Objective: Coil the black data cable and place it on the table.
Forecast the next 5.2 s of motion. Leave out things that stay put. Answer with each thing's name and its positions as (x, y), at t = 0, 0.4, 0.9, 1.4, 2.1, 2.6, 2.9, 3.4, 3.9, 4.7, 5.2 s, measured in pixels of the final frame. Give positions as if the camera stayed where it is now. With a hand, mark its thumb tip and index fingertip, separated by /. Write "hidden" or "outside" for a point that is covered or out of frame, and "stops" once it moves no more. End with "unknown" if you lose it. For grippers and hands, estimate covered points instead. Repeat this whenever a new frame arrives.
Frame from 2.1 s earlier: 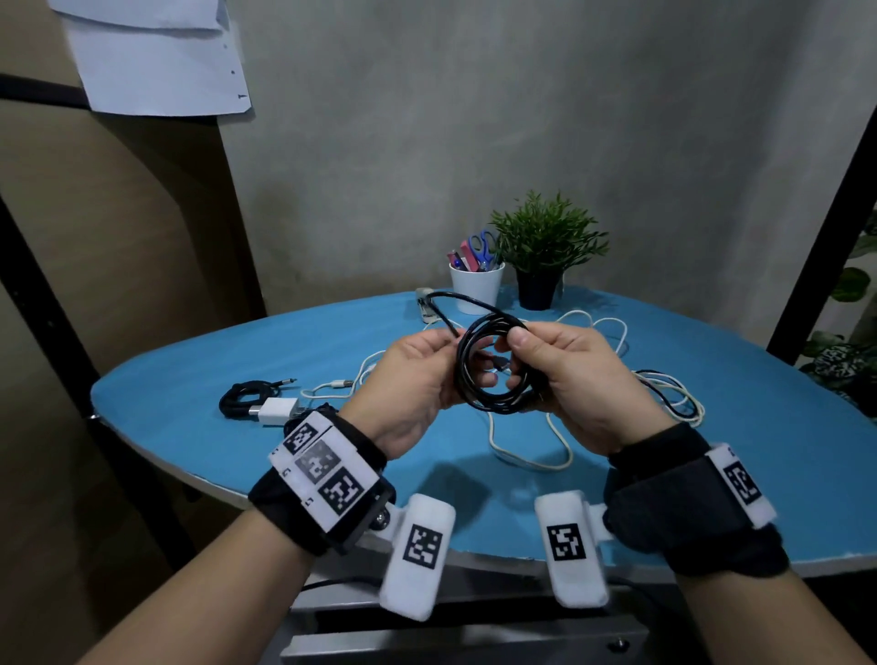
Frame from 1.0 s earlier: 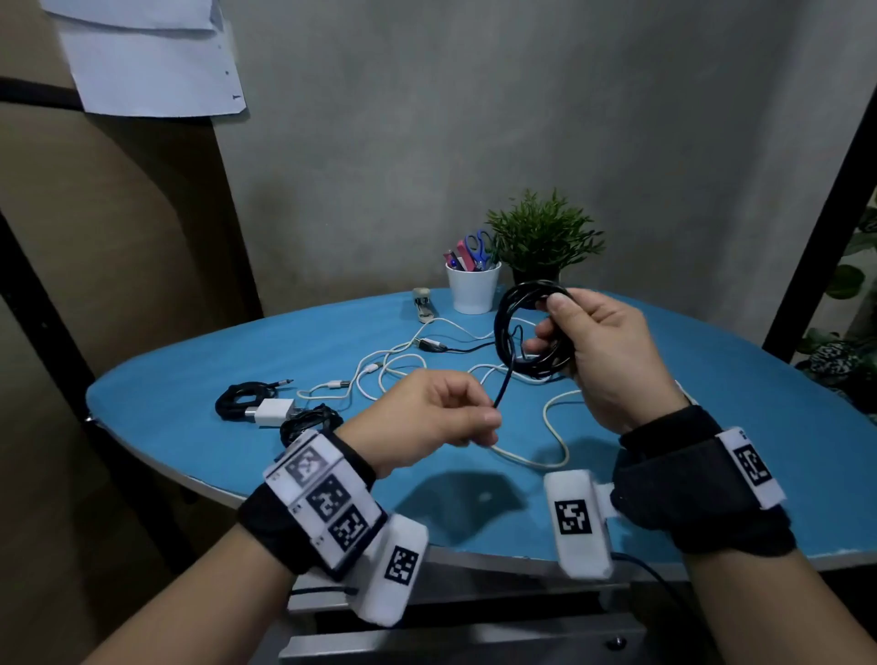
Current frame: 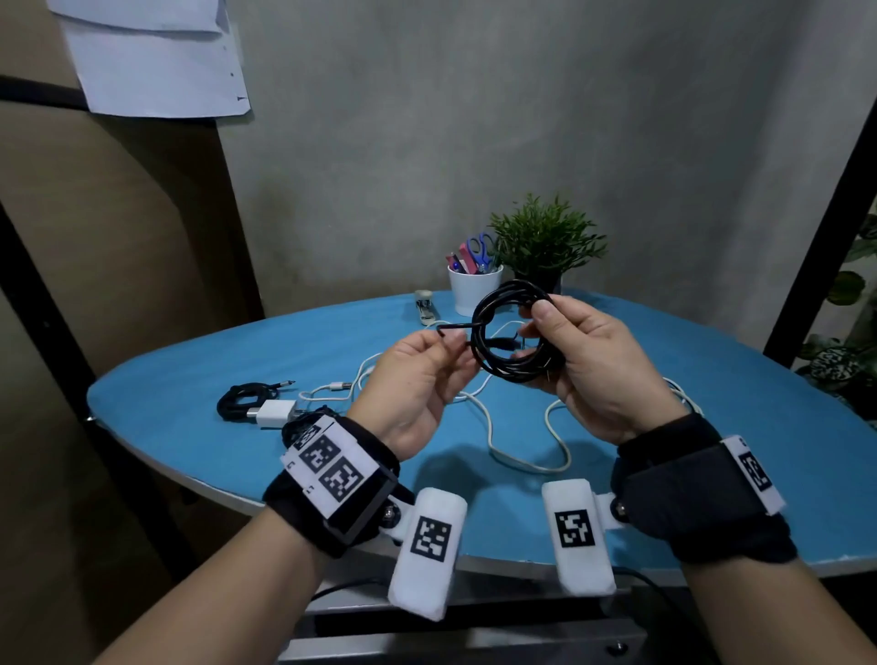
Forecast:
black data cable: (515, 332) (519, 334) (489, 376) (468, 360) (502, 376) (509, 377) (504, 380) (506, 396) (507, 394) (509, 401) (514, 395)
left hand: (460, 330)/(459, 338) (497, 380)/(523, 383) (471, 321)/(469, 360) (446, 311)/(447, 349) (495, 337)/(495, 364) (496, 341)/(491, 342) (486, 338)/(485, 342) (479, 357)/(478, 362) (478, 347)/(481, 352) (481, 359)/(490, 357) (475, 352)/(473, 354)
right hand: (532, 303)/(514, 306) (537, 301)/(521, 310) (502, 357)/(500, 335) (508, 346)/(494, 345) (537, 314)/(520, 331) (519, 317)/(530, 325) (508, 334)/(503, 330) (511, 355)/(493, 349) (516, 351)/(491, 352) (499, 369)/(494, 367) (505, 365)/(505, 345)

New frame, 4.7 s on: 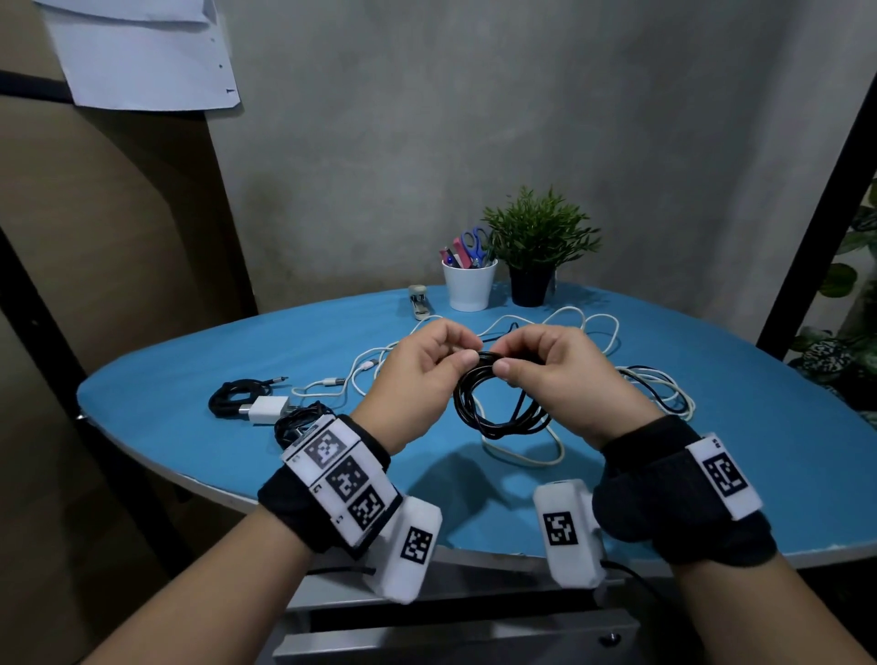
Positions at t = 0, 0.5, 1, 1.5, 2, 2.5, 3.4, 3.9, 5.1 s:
black data cable: (502, 395) (506, 389) (500, 393) (504, 400) (496, 390) (488, 388) (463, 372) (445, 380) (367, 437)
left hand: (473, 353)/(482, 350) (467, 346)/(464, 348) (465, 353)/(462, 360) (460, 358)/(472, 353) (468, 349)/(470, 352) (474, 366)/(460, 359) (440, 334)/(453, 327) (423, 345)/(436, 334) (351, 444)/(346, 423)
right hand: (491, 362)/(486, 361) (497, 358)/(497, 338) (491, 357)/(488, 350) (495, 358)/(489, 347) (492, 345)/(498, 336) (482, 347)/(482, 336) (485, 342)/(453, 326) (452, 365)/(438, 353) (400, 388)/(400, 381)

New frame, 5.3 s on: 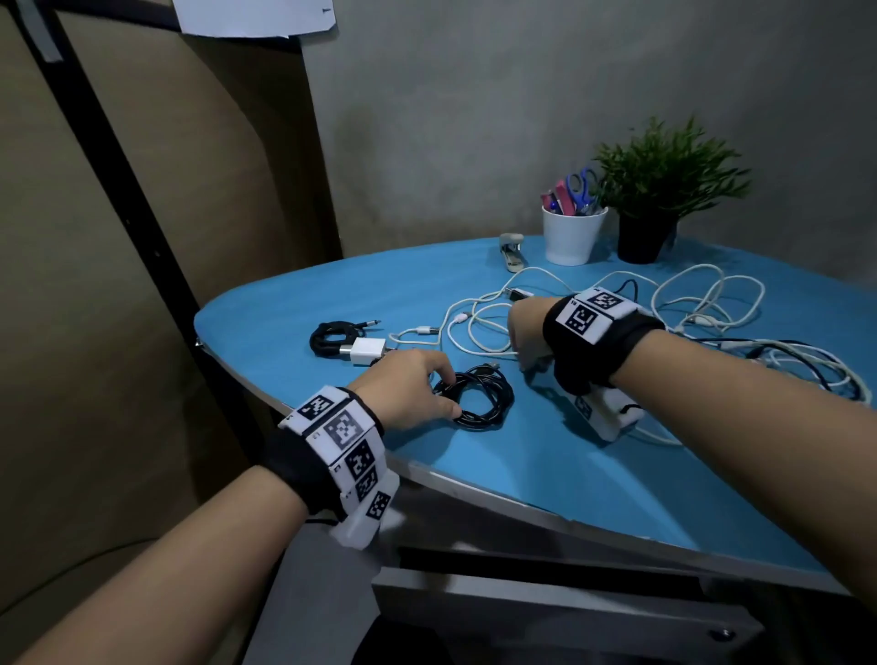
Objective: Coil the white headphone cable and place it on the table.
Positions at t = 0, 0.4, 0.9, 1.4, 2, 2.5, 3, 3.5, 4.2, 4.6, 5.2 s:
white headphone cable: (499, 318) (521, 289) (637, 286) (675, 253) (695, 284) (703, 316) (703, 269) (766, 287) (711, 260) (779, 274) (715, 305)
left hand: (462, 402)/(451, 380) (457, 291)/(432, 246) (581, 322)/(590, 320) (600, 240)/(611, 256) (604, 346)/(635, 342) (634, 303)/(631, 312) (614, 251)/(612, 252) (604, 372)/(633, 389) (610, 257)/(620, 237) (612, 374)/(636, 391) (649, 360)/(652, 303)
right hand: (524, 363)/(534, 357) (528, 267)/(533, 275) (621, 215)/(617, 229) (650, 262)/(653, 260) (745, 207)/(732, 221) (703, 284)/(671, 292) (686, 275)/(691, 330) (793, 201)/(768, 215) (711, 239)/(714, 304) (812, 188)/(777, 195) (717, 234)/(717, 289)

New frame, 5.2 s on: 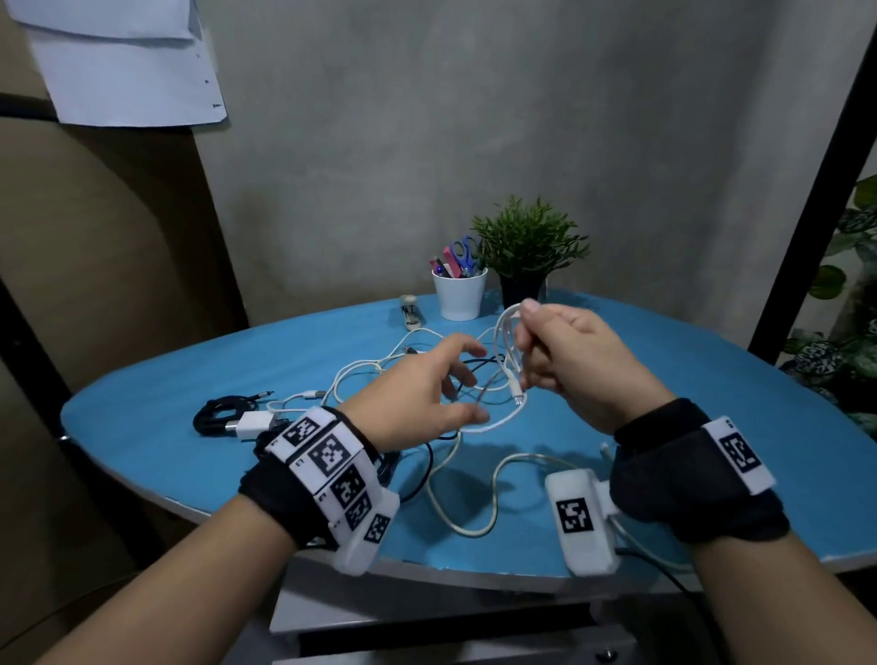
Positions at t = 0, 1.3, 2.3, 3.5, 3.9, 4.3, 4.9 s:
white headphone cable: (510, 362) (509, 341) (485, 360) (476, 367) (504, 361) (493, 346) (478, 347)
left hand: (490, 409)/(489, 359) (486, 363)/(491, 385) (455, 316)/(464, 361) (475, 388)/(475, 392) (478, 419)/(473, 430) (447, 383)/(445, 391) (446, 345)/(454, 347)
right hand: (520, 302)/(522, 346) (508, 314)/(492, 341) (499, 341)/(492, 344) (492, 347)/(487, 347) (516, 331)/(512, 327) (512, 326)/(509, 321) (495, 330)/(490, 326)

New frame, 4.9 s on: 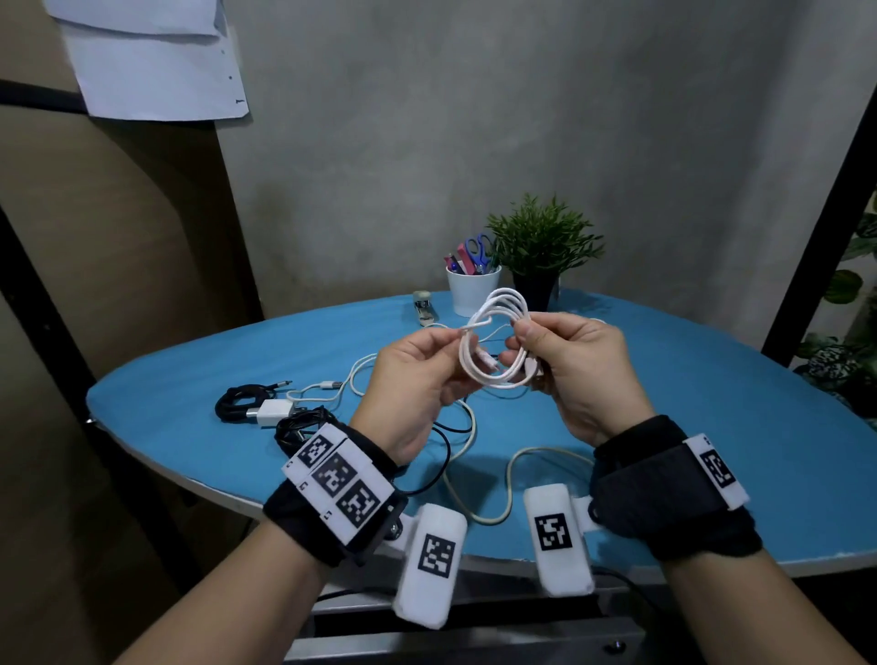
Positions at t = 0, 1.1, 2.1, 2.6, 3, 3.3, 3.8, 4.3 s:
white headphone cable: (499, 339) (511, 358) (513, 344) (510, 336) (506, 342) (501, 342) (489, 332) (488, 335)
left hand: (468, 336)/(476, 338) (491, 375)/(490, 384) (473, 350)/(477, 362) (482, 356)/(495, 359) (486, 361)/(492, 348) (476, 354)/(483, 342) (463, 343)/(465, 335) (463, 345)/(464, 340)
right hand: (515, 323)/(511, 319) (532, 304)/(515, 338) (527, 307)/(514, 318) (536, 301)/(520, 319) (524, 322)/(508, 345) (520, 329)/(503, 342) (515, 336)/(520, 326) (489, 349)/(498, 359)

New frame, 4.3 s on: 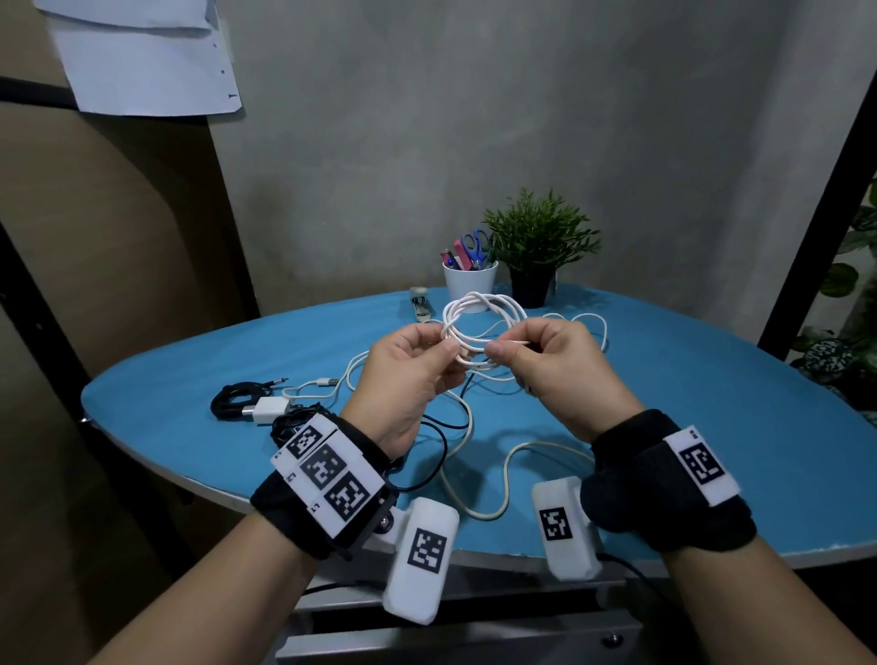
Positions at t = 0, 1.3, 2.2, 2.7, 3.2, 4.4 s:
white headphone cable: (484, 330) (504, 343) (499, 342) (497, 347) (491, 352) (491, 344)
left hand: (459, 340)/(460, 336) (480, 351)/(472, 347) (477, 350)/(479, 340) (479, 355)/(476, 350) (474, 340)/(469, 357) (478, 355)/(470, 368)
right hand: (485, 344)/(494, 355) (498, 378)/(505, 382) (484, 365)/(488, 371) (499, 349)/(500, 362) (492, 354)/(493, 363) (512, 344)/(522, 348)

